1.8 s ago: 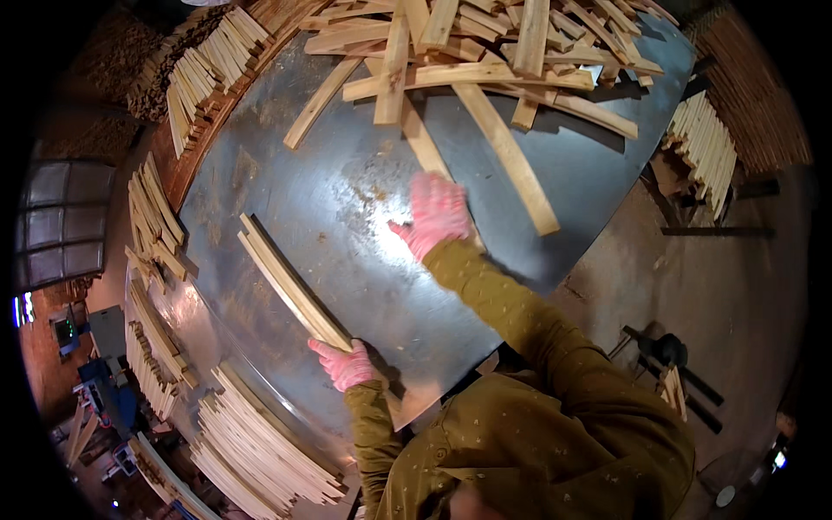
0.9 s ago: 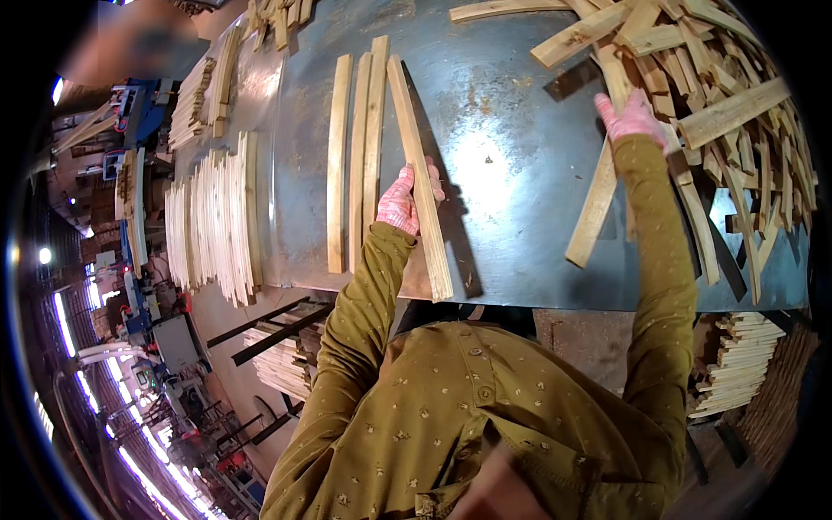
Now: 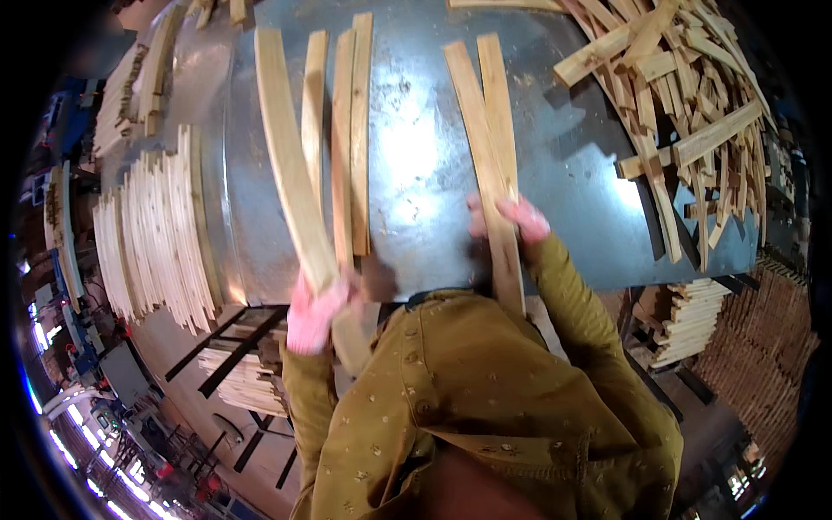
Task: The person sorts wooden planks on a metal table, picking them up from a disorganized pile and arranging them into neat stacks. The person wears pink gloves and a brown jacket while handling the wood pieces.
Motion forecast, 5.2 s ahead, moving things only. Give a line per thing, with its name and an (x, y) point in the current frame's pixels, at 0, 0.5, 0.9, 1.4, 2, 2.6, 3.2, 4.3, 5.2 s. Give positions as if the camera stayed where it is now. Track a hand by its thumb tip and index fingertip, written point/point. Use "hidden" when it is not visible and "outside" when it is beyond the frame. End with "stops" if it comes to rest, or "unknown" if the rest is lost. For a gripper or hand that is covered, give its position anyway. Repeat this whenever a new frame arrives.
pale wooden plank: (313, 136) (313, 136) (313, 136) (313, 136) (313, 136) (313, 136) (316, 174) (308, 183) (299, 178)
knotty wooden plank: (360, 133) (360, 133) (360, 133) (360, 133) (360, 133) (360, 133) hidden hidden (276, 175)
light wooden plank: (296, 201) (422, 153) (358, 146) (218, 153) (160, 70) (161, 55) hidden hidden hidden
broad pale wooden plank: (487, 169) (431, 143) (386, 142) (233, 144) (164, 67) (164, 54) hidden hidden hidden
slim tan wooden plank: (503, 149) (487, 128) (441, 118) (460, 108) (452, 75) (384, 86) (371, 170) (374, 163) (345, 153)
left hand: (346, 280)/(350, 246) (407, 165)/(446, 172) (410, 237)/(405, 206) (283, 213)/(259, 212) (175, 107)/(164, 109) (323, 202)/(283, 162) (321, 171)/(311, 164) (323, 185)/(310, 183) (326, 224)/(303, 207)
right hand: (502, 199)/(478, 191) (471, 123)/(471, 125) (427, 151)/(434, 135) (450, 149)/(469, 139) (467, 168)/(499, 153) (402, 181)/(424, 157) (350, 167)/(355, 168) (359, 145)/(351, 149) (337, 202)/(359, 158)

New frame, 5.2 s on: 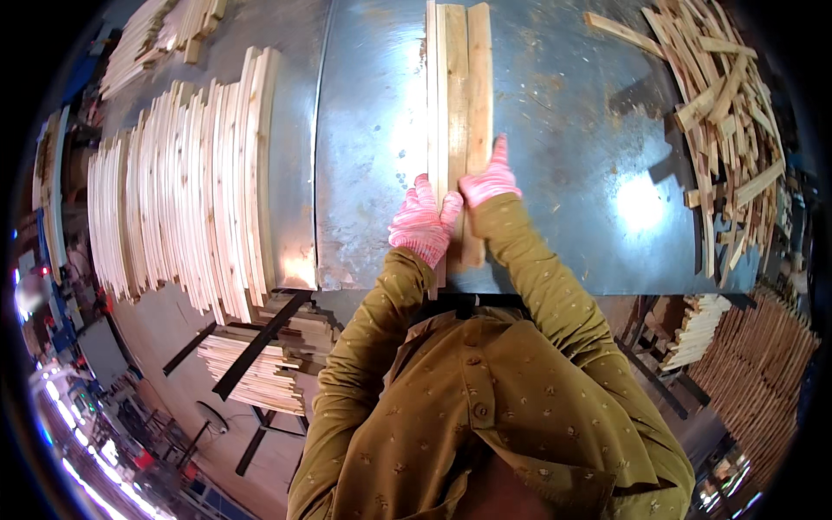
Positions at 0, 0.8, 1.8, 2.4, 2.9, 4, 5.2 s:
pale wooden plank: (434, 143) (306, 162) hidden hidden hidden hidden hidden
tan wooden plank: (456, 136) (415, 184) hidden (456, 165) (446, 124) stops
knotty wooden plank: (442, 130) (422, 145) hidden (456, 157) (456, 122) stops
slim tan wooden plank: (478, 130) (447, 128) hidden (461, 156) (459, 148) (455, 132) (455, 132)
long pale wooden plank: hidden hidden hidden (768, 195) (768, 195) (696, 158) (525, 113)
narrow pale wooden plank: hidden hidden hidden (721, 126) (721, 126) (634, 116) hidden
left hand: (453, 202)/(417, 178) (411, 314)/(374, 287) (255, 355)/(257, 351) (466, 304)/(469, 281) (683, 88)/(660, 68) (625, 178)/(611, 175) (465, 184)/(406, 157)
right hand: (458, 181)/(487, 139) (403, 228)/(387, 190) (324, 376)/(314, 357) (658, 251)/(670, 243) (746, 174)/(748, 178) (666, 159)/(686, 151) (514, 229)/(520, 209)

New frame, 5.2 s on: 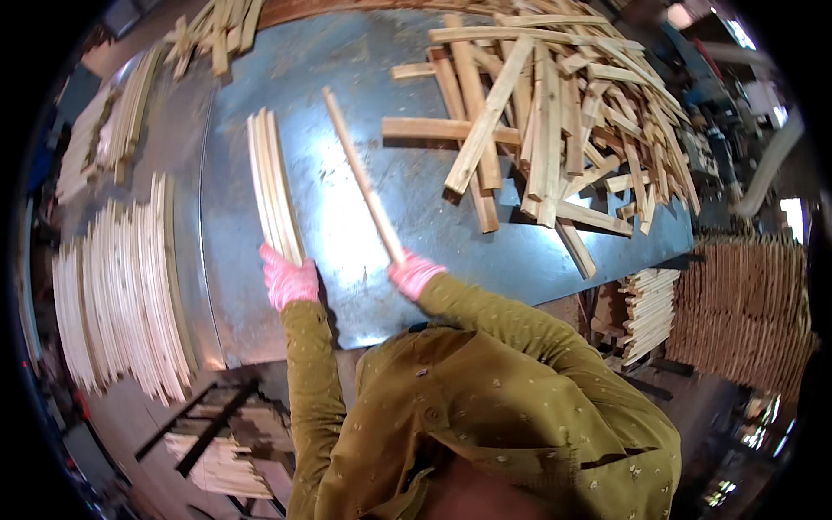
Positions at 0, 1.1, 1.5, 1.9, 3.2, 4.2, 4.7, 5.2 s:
long pale wooden plank: (365, 179) (296, 221) stops
narrow pale wooden plank: hidden (413, 164) (324, 203) (218, 257) (220, 265) stops
reddish wooden plank: (476, 104) (458, 109) (428, 141) (418, 147) (150, 133) (139, 105) stops
golden-brown wooden plank: (452, 130) (452, 130) (452, 130) (452, 130) (440, 131) (423, 118) (406, 192) (419, 212)
wooden plank with end knot: (458, 136) (458, 136) (458, 136) (458, 136) (458, 136) (459, 119) (435, 181) (451, 202)
left hand: (310, 259)/(261, 249) (413, 257)/(409, 252) (364, 285)/(350, 278) (261, 339)/(238, 340) (151, 170)/(139, 179) (395, 169)/(404, 183) (373, 190)/(394, 194) (407, 306)/(412, 283)
right hand: (380, 285)/(385, 266) (459, 162)/(477, 132) (449, 208)/(440, 178) (449, 216)/(431, 189) (454, 157)/(456, 124) (428, 116)/(449, 97) (448, 196)/(431, 188) (477, 253)/(457, 247)

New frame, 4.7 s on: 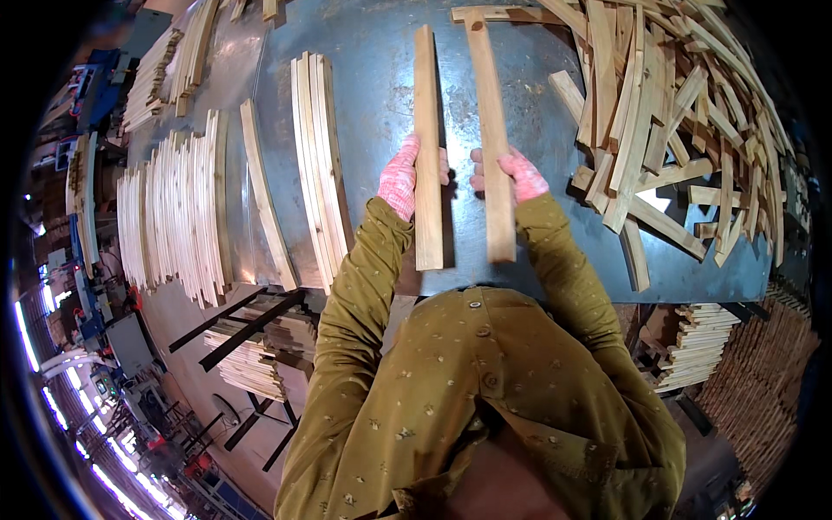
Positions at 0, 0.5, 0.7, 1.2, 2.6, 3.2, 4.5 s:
golden-brown wooden plank: (428, 149) (404, 185) (276, 154) (174, 92) (201, 27) hidden hidden
wooden plank with end knot: (494, 136) (498, 165) (477, 137) (418, 132) (338, 150) stops
yellowish wooden plank: hidden hidden hidden hidden (615, 51) (585, 44) (529, 154)
smooth light wooden plank: hidden hidden hidden hidden (646, 97) (656, 126) (579, 56)
left hand: (414, 138)/(438, 145) (405, 271)/(427, 246) (331, 238)/(337, 217) (211, 120)/(210, 134) (315, 163)/(292, 141) (587, 103)/(562, 96) (476, 187)/(534, 196)
right hand: (497, 158)/(484, 144) (504, 233)/(492, 217) (487, 207)/(480, 186) (412, 223)/(441, 198) (599, 117)/(651, 111) (638, 220)/(638, 171) (576, 160)/(603, 129)

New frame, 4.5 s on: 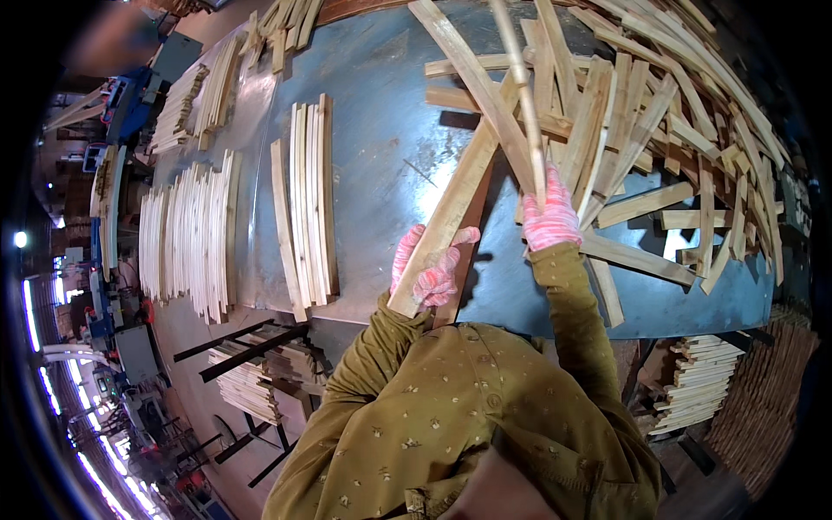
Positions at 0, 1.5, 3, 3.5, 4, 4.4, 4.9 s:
yellowish wooden plank: (458, 195) (337, 201) (346, 186) (344, 198) hidden hidden hidden
smooth light wooden plank: (523, 97) (374, 198) (330, 199) (330, 199) hidden hidden hidden
pair of tan wooden planks: (484, 91) (407, 139) (421, 184) (351, 186) (346, 192) stops
grainy wooden plank: hidden hidden hidden hidden (603, 116) (530, 137) (426, 164)
left hand: (421, 228)/(477, 235) (370, 238)/(402, 243) (376, 251)/(344, 230) (303, 250)/(288, 247) (353, 225)/(345, 209) (509, 228)/(507, 219) (401, 219)/(449, 228)
right hand: (525, 198)/(554, 165) (405, 173)/(412, 166) (408, 221)/(441, 200) (346, 224)/(385, 197) (556, 179)/(599, 149) (517, 198)/(538, 170) (567, 178)/(593, 131)

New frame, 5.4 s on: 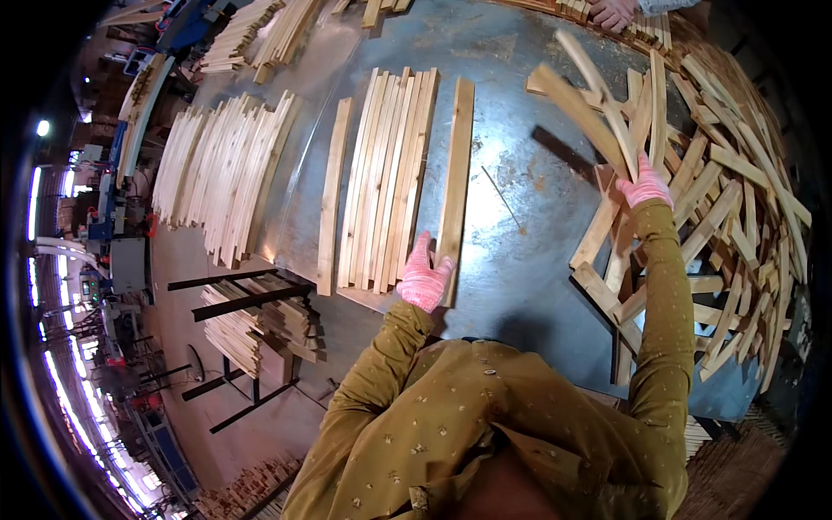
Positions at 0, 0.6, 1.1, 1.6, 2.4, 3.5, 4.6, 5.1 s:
grainy wooden plank: (456, 188) (430, 177) (430, 177) (430, 177) (430, 177) (430, 177) hidden hidden
honey-coloured wooden plank: (588, 123) (550, 194) (448, 181) (433, 174) (433, 174) (433, 174) hidden hidden
rough-edged wooden plank: (605, 104) (571, 204) (529, 238) (555, 215) outside hidden hidden hidden
whitish wooden plank: hidden hidden (628, 338) (628, 338) (634, 325) (522, 214) (289, 219) (328, 129)
streaked wooden plank: hidden hidden hidden hidden hidden (629, 172) (433, 187) (415, 170)
left hand: (451, 255)/(428, 232) (503, 254)/(515, 248) (441, 250)/(426, 226) (501, 258)/(489, 227) (377, 22)/(395, 40) (472, 188)/(525, 214) (303, 200)/(325, 195) (332, 235)/(309, 230)
right hand: (628, 182)/(647, 149) (572, 163)/(545, 159) (535, 293)/(513, 287) (570, 288)/(556, 265) (604, 299)/(644, 267) (640, 202)/(651, 158) (430, 182)/(445, 162) (397, 203)/(410, 201)

